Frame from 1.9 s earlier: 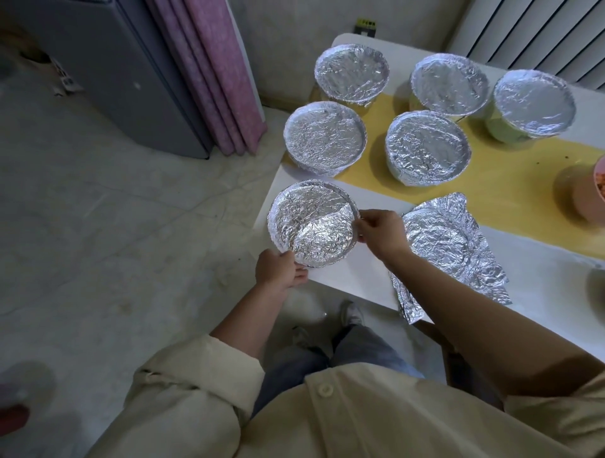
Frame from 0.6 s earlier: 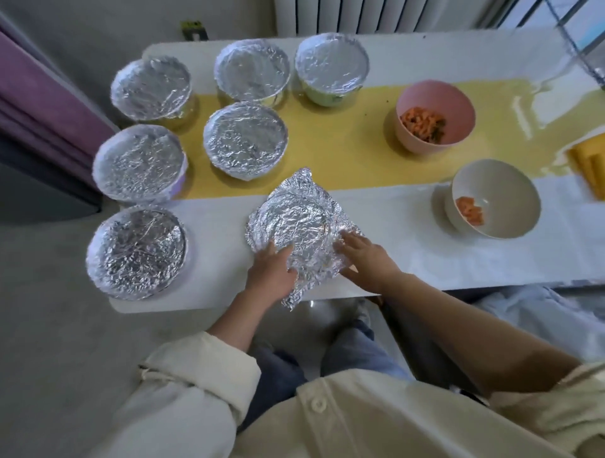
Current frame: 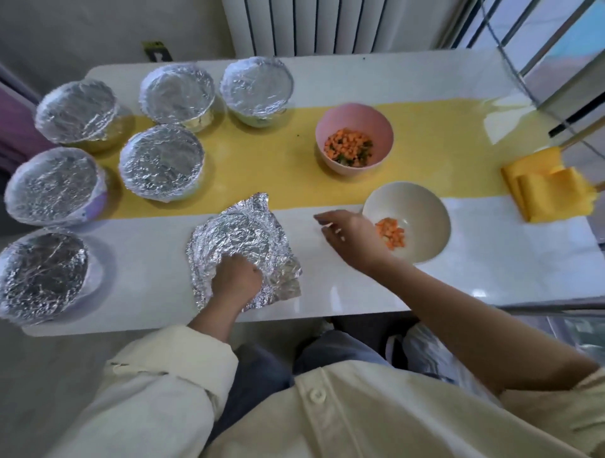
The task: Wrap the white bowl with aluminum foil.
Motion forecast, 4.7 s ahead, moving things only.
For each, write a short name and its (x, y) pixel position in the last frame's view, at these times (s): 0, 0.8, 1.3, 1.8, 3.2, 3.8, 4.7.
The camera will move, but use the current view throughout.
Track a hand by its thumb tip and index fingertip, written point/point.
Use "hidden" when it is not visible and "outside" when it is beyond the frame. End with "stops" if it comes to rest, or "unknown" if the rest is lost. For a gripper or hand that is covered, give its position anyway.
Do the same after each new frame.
white bowl with diced carrots: (408, 222) (370, 231) (341, 232) (325, 232) hidden hidden hidden
aluminum foil sheet: (242, 251) (252, 241) (246, 234) (284, 177) (333, 237) (321, 235) (320, 228)
left hand: (253, 267)/(247, 276) (299, 275)/(276, 252) (251, 247)/(253, 250) (271, 213)/(269, 212) (281, 213)/(283, 225) (267, 209)/(269, 210) (257, 193)/(257, 204)
right hand: (326, 226)/(317, 214) (412, 235)/(407, 232) (378, 234)/(374, 229) (348, 199)/(358, 177) (361, 196)/(375, 217) (354, 194)/(368, 214) (360, 191)/(374, 217)

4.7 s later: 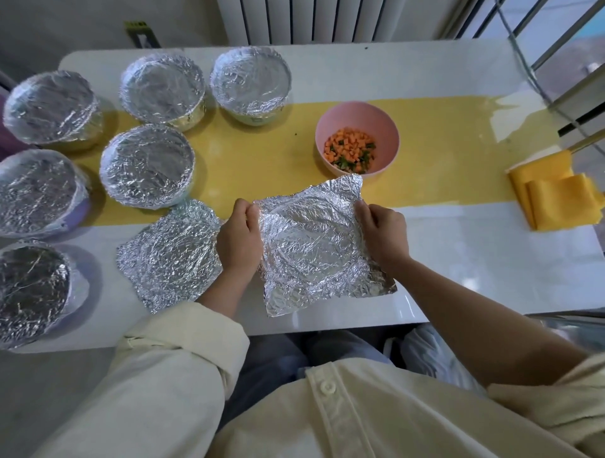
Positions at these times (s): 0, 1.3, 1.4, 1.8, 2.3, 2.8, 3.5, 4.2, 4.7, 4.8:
white bowl with diced carrots: hidden hidden hidden (317, 243) (317, 243) (334, 241) (335, 239) (334, 238) (331, 232) (334, 230)
aluminum foil sheet: (317, 246) (317, 243) (316, 243) (317, 242) (317, 241) (334, 242) (335, 237) (337, 236) (332, 231) (334, 230)
left hand: (249, 204)/(249, 215) (311, 237)/(292, 201) (309, 236)/(290, 201) (289, 227)/(279, 207) (279, 220)/(280, 224) (288, 233)/(251, 251) (288, 241)/(282, 269) (327, 222)/(304, 197) (311, 227)/(296, 205) (308, 227)/(297, 205)
right hand: (359, 202)/(374, 230) (325, 227)/(333, 195) (327, 224)/(333, 193) (350, 211)/(338, 208) (358, 213)/(341, 215) (386, 238)/(383, 226) (357, 247)/(364, 262) (353, 215)/(357, 187) (357, 207)/(357, 188) (362, 203)/(359, 189)

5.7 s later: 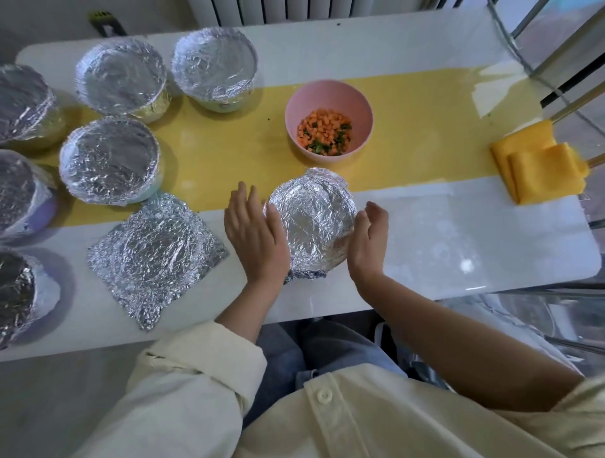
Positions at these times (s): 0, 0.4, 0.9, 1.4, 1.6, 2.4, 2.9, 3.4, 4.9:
left hand: (266, 203)/(254, 188) (297, 213)/(277, 188) (262, 211)/(267, 203) (248, 206)/(249, 197) (283, 208)/(273, 188) (268, 192)/(262, 180) (268, 215)/(264, 196) (258, 216)/(272, 213) (241, 213)/(247, 219)
right hand: (363, 212)/(365, 203) (313, 206)/(312, 177) (329, 187)/(325, 176) (350, 185)/(348, 172) (333, 200)/(335, 181) (363, 217)/(356, 212) (327, 194)/(319, 186) (331, 193)/(327, 210) (317, 189)/(318, 179)

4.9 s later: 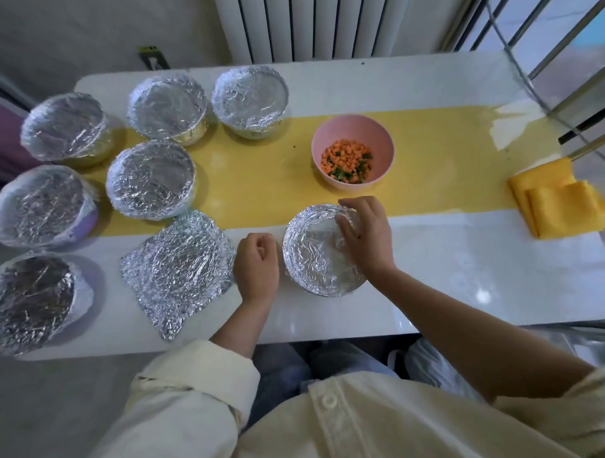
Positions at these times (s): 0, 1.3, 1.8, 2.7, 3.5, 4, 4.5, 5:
white bowl with diced carrots: (326, 250) (329, 246) (328, 246) (328, 245) (327, 240) (322, 240) (325, 236) (325, 236)
aluminum foil sheet: (326, 249) (329, 244) (328, 244) (328, 243) (327, 239) (322, 238) stops
left hand: (266, 234)/(271, 240) (286, 253)/(281, 276) (288, 270)/(285, 281) (278, 259)/(275, 271) (294, 269)/(294, 278) (287, 264)/(287, 271) (299, 277)/(301, 280) (301, 267)/(306, 283)
right hand: (339, 214)/(341, 205) (318, 294)/(321, 291) (315, 288)/(320, 296) (311, 296)/(318, 286) (313, 277)/(317, 288) (317, 288)/(322, 286) (314, 275)/(318, 283) (314, 274)/(318, 281)

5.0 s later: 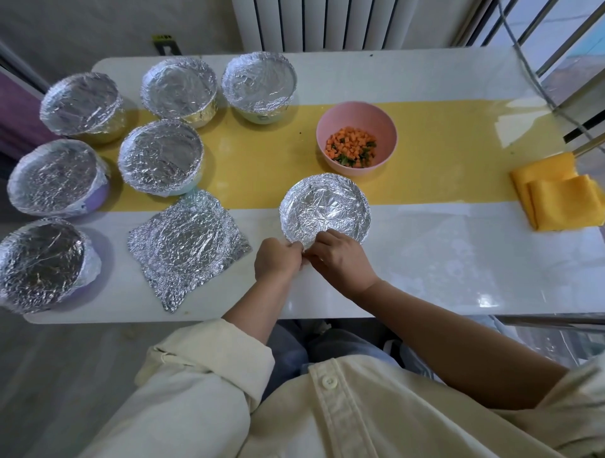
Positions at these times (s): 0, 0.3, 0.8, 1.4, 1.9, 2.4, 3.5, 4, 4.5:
left hand: (300, 245)/(304, 260) (285, 234)/(285, 250) (285, 224)/(281, 239) (286, 232)/(286, 245) (294, 244)/(303, 256) (297, 243)/(304, 251) (294, 243)/(299, 247) (294, 246)/(298, 250) (286, 234)/(281, 253)
right hand: (312, 250)/(315, 258) (311, 252)/(315, 261) (311, 252)/(315, 260) (303, 264)/(310, 252) (314, 249)/(318, 257) (313, 244)/(319, 255) (313, 244)/(318, 256) (306, 247)/(311, 253) (316, 252)/(318, 255)

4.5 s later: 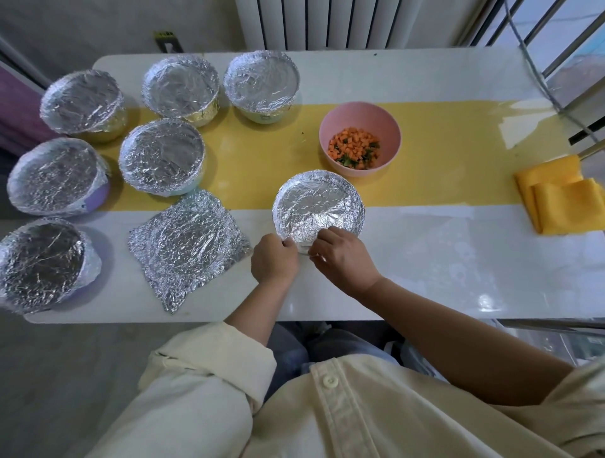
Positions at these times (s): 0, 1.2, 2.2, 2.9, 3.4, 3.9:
left hand: (287, 236)/(283, 254) (293, 246)/(295, 254) (293, 241)/(296, 257) (296, 242)/(304, 251) (297, 241)/(301, 250) (295, 247)/(301, 253)
right hand: (317, 254)/(319, 257) (311, 253)/(311, 258) (311, 253)/(315, 259) (307, 248)/(314, 258) (314, 257)/(317, 258) (310, 250)/(313, 261)

